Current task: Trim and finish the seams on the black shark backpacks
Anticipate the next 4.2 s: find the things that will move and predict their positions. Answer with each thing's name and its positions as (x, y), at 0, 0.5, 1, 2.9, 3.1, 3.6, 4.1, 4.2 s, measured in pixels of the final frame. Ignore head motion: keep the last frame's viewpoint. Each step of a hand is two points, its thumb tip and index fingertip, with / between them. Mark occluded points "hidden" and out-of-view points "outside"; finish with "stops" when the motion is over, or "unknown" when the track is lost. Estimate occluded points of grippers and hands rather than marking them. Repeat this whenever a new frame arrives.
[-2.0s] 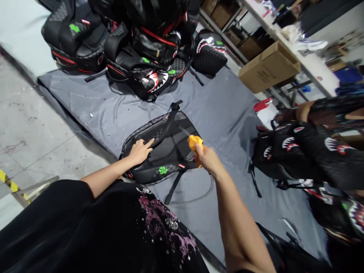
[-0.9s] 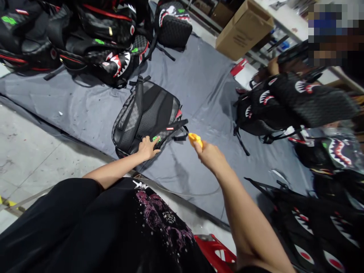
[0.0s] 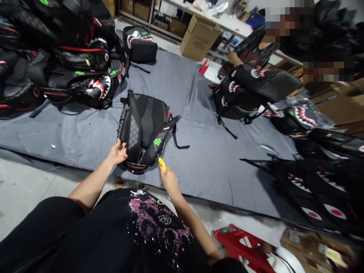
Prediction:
yellow air blow gun: (163, 165) (167, 163) (171, 162) (170, 182) (172, 187) (179, 200) (183, 185) (187, 193)
black shark backpack with red lining: (143, 131) (147, 129) (150, 126) (174, 139) (174, 139) (174, 139) (169, 142) (172, 142)

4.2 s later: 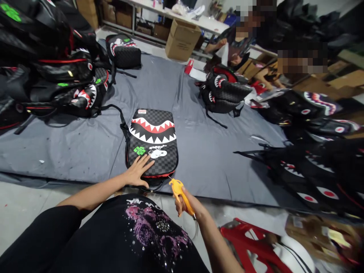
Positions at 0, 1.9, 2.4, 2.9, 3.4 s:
yellow air blow gun: (180, 193) (171, 157) (177, 183) (164, 179) hidden
black shark backpack with red lining: (152, 146) (142, 153) (143, 157) (148, 154) (147, 151)
left hand: (150, 186)/(153, 162) (150, 133)/(148, 142) (157, 134)/(156, 142) (166, 134)/(163, 141) (177, 145)/(168, 147)
right hand: (182, 182)/(172, 196) (167, 160)/(173, 160) (173, 176)/(174, 189) (169, 178)/(160, 187) unknown

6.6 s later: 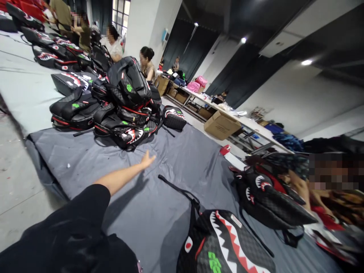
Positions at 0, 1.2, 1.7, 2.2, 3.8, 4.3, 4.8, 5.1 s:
yellow air blow gun: hidden hidden outside (192, 219) outside (206, 266) outside (128, 256)
black shark backpack with red lining: (129, 83) hidden (155, 209) (150, 218) (151, 210) (151, 208) (153, 208) (154, 208)

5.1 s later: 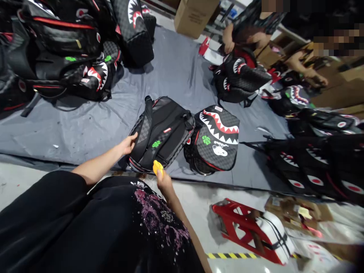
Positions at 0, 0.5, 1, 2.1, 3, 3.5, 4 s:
yellow air blow gun: (158, 168) (164, 182) hidden (169, 176) (152, 182) (161, 174) (159, 181)
black shark backpack with red lining: (160, 135) (161, 134) (159, 133) (161, 127) (160, 128) (173, 117) (140, 120)
left hand: (138, 133)/(144, 139) (136, 131)/(147, 137) (134, 129)/(146, 137) (137, 128)/(149, 135) (146, 160)/(159, 149) (168, 132)/(170, 119) unknown
right hand: (162, 174)/(159, 172) (162, 187)/(163, 189) unknown

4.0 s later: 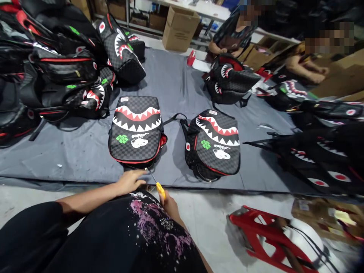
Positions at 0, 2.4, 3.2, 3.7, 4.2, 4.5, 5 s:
yellow air blow gun: (161, 192) (171, 146) (166, 166) (161, 171) (162, 167) (182, 164) (191, 165)
black shark backpack with red lining: (136, 132) (148, 143) (150, 145) (154, 145) (155, 138) stops
right hand: (161, 195)/(161, 196) (171, 148)/(176, 152) (167, 162)/(166, 171) (170, 168)/(161, 177) (164, 164)/(161, 173) (178, 161)/(183, 171) (192, 158)/(190, 170)

